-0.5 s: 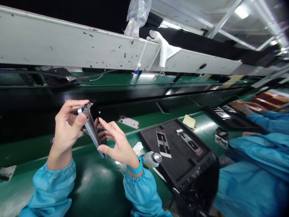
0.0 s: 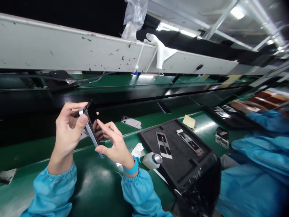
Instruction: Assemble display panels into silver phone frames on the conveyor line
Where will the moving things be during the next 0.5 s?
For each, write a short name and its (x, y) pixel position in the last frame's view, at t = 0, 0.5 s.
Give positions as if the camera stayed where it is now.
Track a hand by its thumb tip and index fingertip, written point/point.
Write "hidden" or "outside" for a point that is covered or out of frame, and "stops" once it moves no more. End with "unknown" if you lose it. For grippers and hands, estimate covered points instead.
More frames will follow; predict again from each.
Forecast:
black display panel: (95, 125) (105, 141)
right hand: (94, 151)/(95, 120) (122, 131)/(116, 113)

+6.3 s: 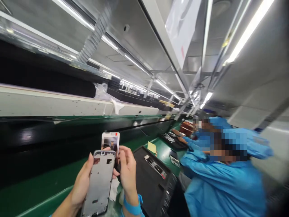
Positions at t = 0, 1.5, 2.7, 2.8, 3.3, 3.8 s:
silver phone frame: (99, 183) (92, 150) (80, 161) (79, 161) (74, 156) (77, 156)
black display panel: hidden (94, 134) (101, 152) (102, 153) (95, 162) (97, 163)
left hand: (94, 152)/(113, 154) (87, 157)/(96, 139) (64, 141)/(79, 134) (62, 141)/(75, 133) (57, 141)/(67, 131) (65, 141)/(72, 133)

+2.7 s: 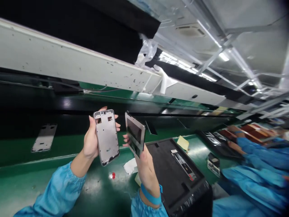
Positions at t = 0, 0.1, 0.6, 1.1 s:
silver phone frame: (107, 136) (106, 135) (102, 130) (104, 131)
black display panel: (130, 133) (130, 134) (121, 141) (123, 143)
left hand: (92, 113)/(108, 108) (91, 112)/(103, 106) (86, 111)/(96, 103) (94, 113)/(101, 106)

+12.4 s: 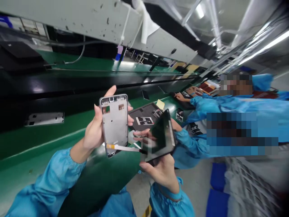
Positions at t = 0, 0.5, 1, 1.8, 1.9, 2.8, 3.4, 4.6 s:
silver phone frame: (115, 125) (109, 120) (108, 122) (111, 130) (112, 132) (112, 140) (127, 153) (112, 131)
black display panel: (158, 137) (143, 145) (132, 137) (118, 132) (120, 129) (113, 140) (127, 153) (112, 131)
left hand: (97, 101)/(112, 85) (90, 99)/(105, 84) (96, 113)/(109, 93) (115, 120)/(116, 103) (117, 123)/(118, 105) (115, 106)/(129, 116) (139, 132)/(145, 136) (88, 97)/(105, 101)
right hand: (139, 165)/(145, 134) (131, 163)/(139, 134) (129, 165)/(134, 133) (111, 155)/(120, 124) (110, 153)/(120, 124) (135, 124)/(120, 118) (146, 132)/(134, 148) (120, 150)/(113, 165)

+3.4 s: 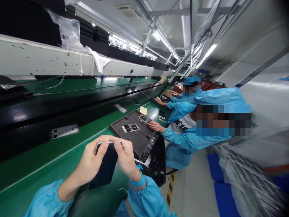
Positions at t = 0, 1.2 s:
silver phone frame: (104, 164) (92, 146)
black display panel: (104, 164) (92, 146)
left hand: (110, 141)/(119, 144) (64, 120)/(81, 120)
right hand: (117, 141)/(114, 158) (102, 163)/(100, 182)

